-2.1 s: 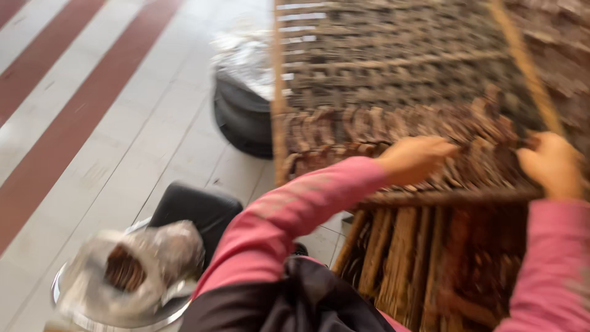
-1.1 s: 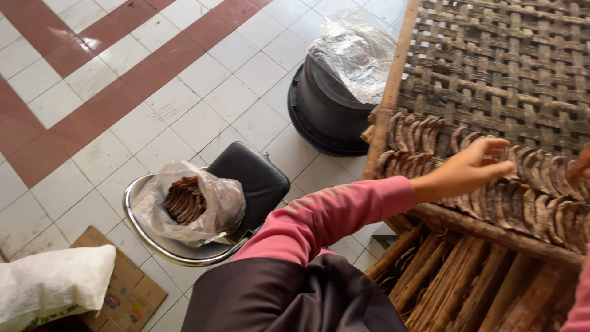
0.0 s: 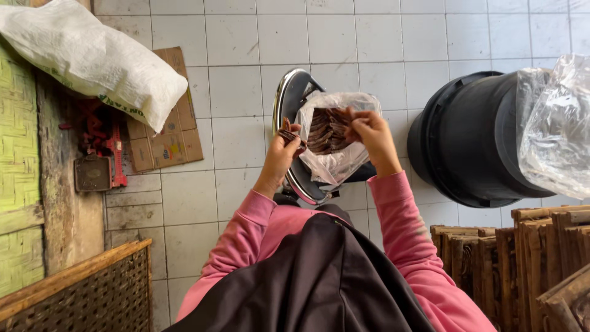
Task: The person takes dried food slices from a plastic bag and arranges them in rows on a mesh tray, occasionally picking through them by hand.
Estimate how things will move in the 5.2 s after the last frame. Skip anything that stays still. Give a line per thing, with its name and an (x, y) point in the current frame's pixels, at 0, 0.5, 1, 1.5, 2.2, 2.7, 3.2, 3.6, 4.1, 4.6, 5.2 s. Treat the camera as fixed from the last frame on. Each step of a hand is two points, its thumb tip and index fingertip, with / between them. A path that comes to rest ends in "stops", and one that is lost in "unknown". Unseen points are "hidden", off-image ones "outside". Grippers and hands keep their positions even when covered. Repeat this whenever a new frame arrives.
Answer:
clear plastic bag of dried slices: (337, 136) (337, 136) (337, 136) (337, 136) (337, 136) (337, 136) (296, 146) (298, 144) (296, 148) (295, 143) (305, 119)
handful of dried brown slices: (290, 137) (298, 142) (313, 141) (306, 131) (295, 134) (298, 135) (307, 140) hidden hidden hidden hidden
left hand: (298, 138)/(299, 129) (305, 147)/(306, 137) (318, 144)/(320, 139) (313, 137)/(307, 132) (301, 144)/(299, 136) (298, 146)/(300, 132) (307, 149)/(311, 144) (302, 145)/(302, 144) (313, 153)/(310, 141) (315, 138)/(314, 133) (332, 126)/(326, 113)
right hand: (355, 122)/(352, 117) (321, 134)/(325, 132) (324, 139)/(325, 135) (313, 132)/(312, 125) (314, 136)/(312, 133) (309, 122)/(305, 127) (331, 153)/(338, 151) (350, 155)/(348, 155) (348, 159)/(349, 157) (342, 155)/(344, 154) (341, 138)/(346, 133)

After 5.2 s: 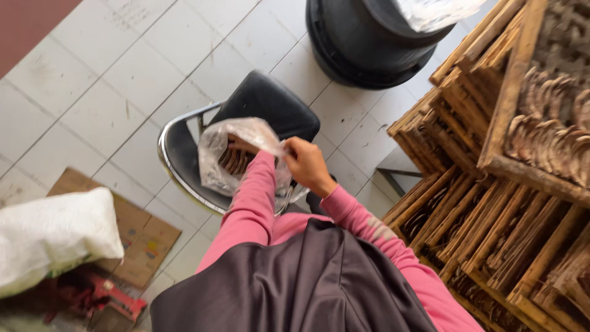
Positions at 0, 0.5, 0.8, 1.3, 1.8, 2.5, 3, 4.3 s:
clear plastic bag of dried slices: (240, 155) (217, 170) (212, 161) (241, 184) (273, 156) stops
left hand: (266, 136)/(252, 128) (267, 124)/(250, 116) (263, 128)/(242, 122) (254, 154)/(228, 160) (261, 151)/(231, 147) (272, 156)/(261, 152) outside outside
right hand: (286, 155)/(286, 148) (264, 175)/(261, 171) (265, 159)/(263, 154) (284, 170)/(276, 157) (290, 179)/(281, 178) outside outside outside

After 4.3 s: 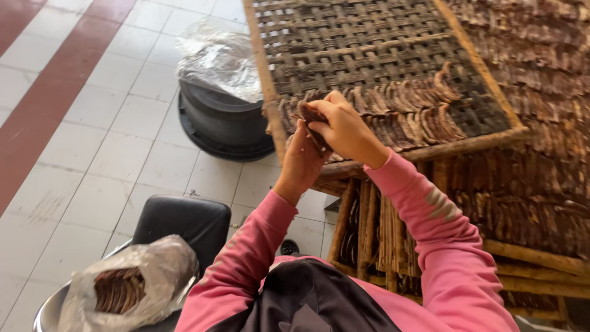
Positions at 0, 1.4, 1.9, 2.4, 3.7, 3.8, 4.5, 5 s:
clear plastic bag of dried slices: (129, 286) outside outside outside outside outside outside outside
stack of dried brown slices: (313, 123) outside outside outside outside outside outside outside
left hand: (299, 125)/(320, 119) outside outside (116, 331)/(115, 322) outside outside outside (157, 330)/(155, 326)
right hand: (309, 126)/(307, 105) (159, 305)/(154, 308) (146, 311)/(144, 312) (110, 317)/(106, 324) (143, 311)/(136, 318) (151, 311)/(146, 317) outside (181, 310)/(182, 302)

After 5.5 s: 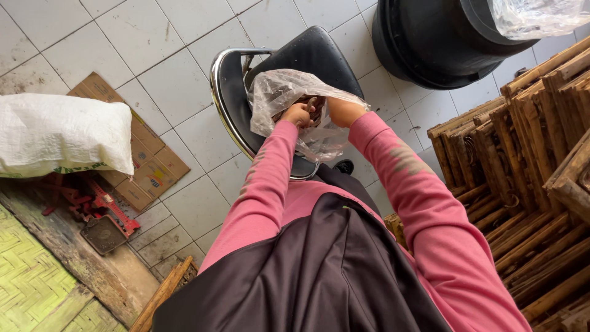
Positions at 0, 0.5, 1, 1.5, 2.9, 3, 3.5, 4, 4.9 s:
clear plastic bag of dried slices: (302, 111) (304, 109) (304, 100) (318, 100) (331, 41) stops
small bunch of dried brown slices: hidden hidden hidden hidden outside outside outside outside (454, 160)
left hand: (313, 120)/(318, 109) (318, 106)/(315, 106) (330, 100)/(331, 96) (345, 93)/(344, 91) (378, 92)/(384, 80) (377, 94)/(384, 83) (395, 97)/(398, 86) (394, 90)/(383, 68) (429, 137)/(438, 141)
right hand: (337, 110)/(327, 94) (334, 114)/(330, 95) (348, 119)/(350, 107) (377, 114)/(383, 105) outside outside outside outside (440, 168)/(454, 159)

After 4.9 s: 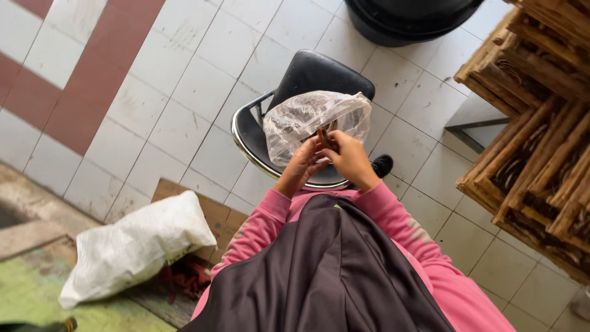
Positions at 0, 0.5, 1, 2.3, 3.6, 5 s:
clear plastic bag of dried slices: (313, 123) (313, 123) (313, 123) (291, 176) (299, 148) (297, 147)
small bunch of dried brown slices: (325, 139) (275, 115) (288, 139) hidden hidden hidden
left hand: (311, 142)/(321, 139) (284, 125)/(282, 117) (292, 142)/(290, 134) (315, 220)/(318, 212) (284, 144)/(279, 142) (275, 145)/(277, 143)
right hand: (326, 151)/(328, 139) (307, 158)/(306, 157) (288, 167)/(283, 157) (283, 158)/(278, 151) (295, 140)/(290, 139) (294, 136)/(297, 133)

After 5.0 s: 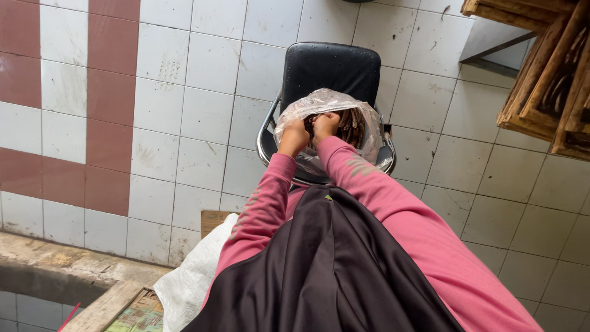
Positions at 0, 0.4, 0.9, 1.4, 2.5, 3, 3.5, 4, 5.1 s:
clear plastic bag of dried slices: (329, 127) (330, 123) (334, 121) (337, 125) (395, 265) (395, 265) hidden hidden hidden
left hand: (303, 130)/(304, 126) (303, 158)/(300, 139) (301, 161)/(297, 156) (302, 161)/(303, 161) (456, 200)/(461, 177) outside outside outside outside
right hand: (320, 114)/(323, 110) (323, 105)/(321, 105) (305, 122)/(304, 124) (293, 138)/(301, 137) (483, 184)/(475, 175) outside outside outside outside

